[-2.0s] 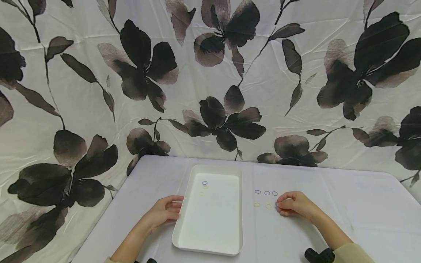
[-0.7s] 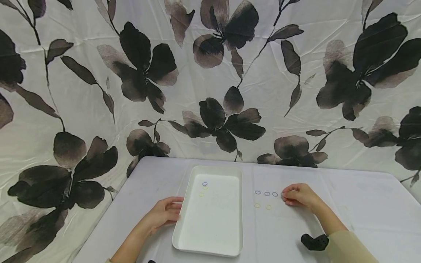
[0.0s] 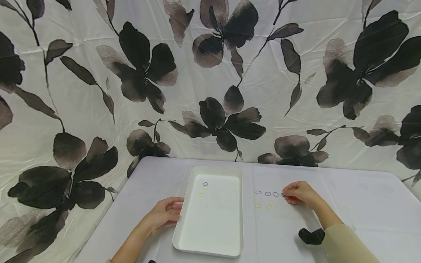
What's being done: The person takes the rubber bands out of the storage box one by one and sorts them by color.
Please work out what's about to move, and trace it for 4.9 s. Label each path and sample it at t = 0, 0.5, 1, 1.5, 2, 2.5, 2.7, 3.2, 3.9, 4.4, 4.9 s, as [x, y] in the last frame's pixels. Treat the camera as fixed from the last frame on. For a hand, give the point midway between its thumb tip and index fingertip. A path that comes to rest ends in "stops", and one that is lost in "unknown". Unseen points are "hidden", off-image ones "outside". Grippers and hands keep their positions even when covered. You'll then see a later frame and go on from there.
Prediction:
right hand: [276, 192] [276, 186] [262, 177] [248, 173] [235, 174] [219, 180] [215, 182] [206, 187] [198, 193] stops

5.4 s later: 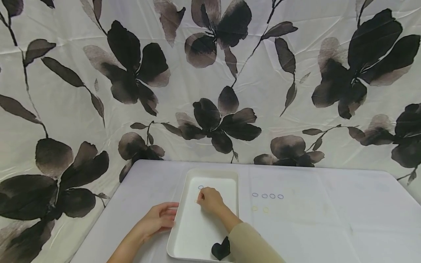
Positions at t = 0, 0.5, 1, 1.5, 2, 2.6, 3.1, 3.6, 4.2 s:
yellow rubber band: [198, 199] [203, 199] [206, 193] [208, 190] [215, 187] [236, 184] [248, 189] [258, 191] [268, 200]
right hand: [193, 200] [200, 198] [200, 191] [202, 188] [210, 186] [230, 184] [241, 187] [252, 189] [261, 198]

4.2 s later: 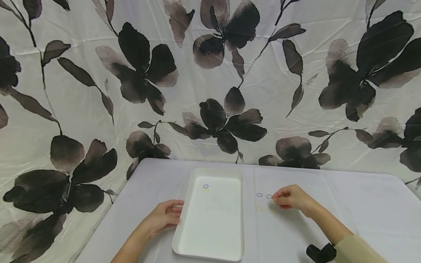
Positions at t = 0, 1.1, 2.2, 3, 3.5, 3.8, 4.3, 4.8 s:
yellow rubber band: [273, 200] [279, 210] stops
right hand: [266, 199] [272, 208] [266, 190] [243, 176] [229, 177] [222, 179] [211, 185] [206, 190]

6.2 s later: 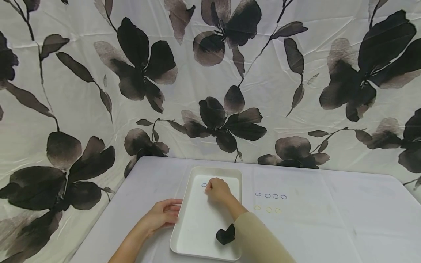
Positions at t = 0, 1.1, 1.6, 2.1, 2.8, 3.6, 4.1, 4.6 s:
yellow rubber band: [205, 191] [211, 189] [218, 188] [227, 190] [247, 189] [266, 190] [276, 198] [283, 204]
right hand: [203, 190] [205, 187] [212, 186] [221, 188] [240, 186] [258, 188] [268, 197] [276, 203]

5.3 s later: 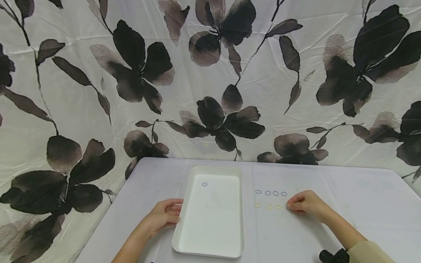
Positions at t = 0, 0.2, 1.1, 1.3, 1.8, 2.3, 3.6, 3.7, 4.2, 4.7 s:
right hand: [281, 205] [280, 206] [280, 205] [280, 203] [278, 194] [269, 186] [240, 172] [238, 170] [227, 168] [216, 172]

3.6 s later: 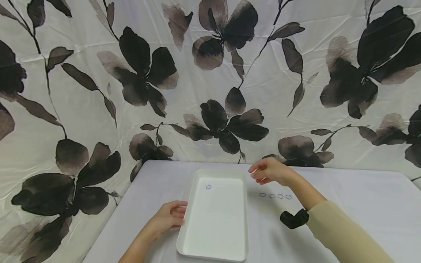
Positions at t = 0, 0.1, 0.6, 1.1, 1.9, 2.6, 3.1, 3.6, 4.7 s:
right hand: [244, 174] [241, 173] [231, 171] [220, 174] [205, 183] [202, 185] [204, 186] [204, 183] [210, 181]

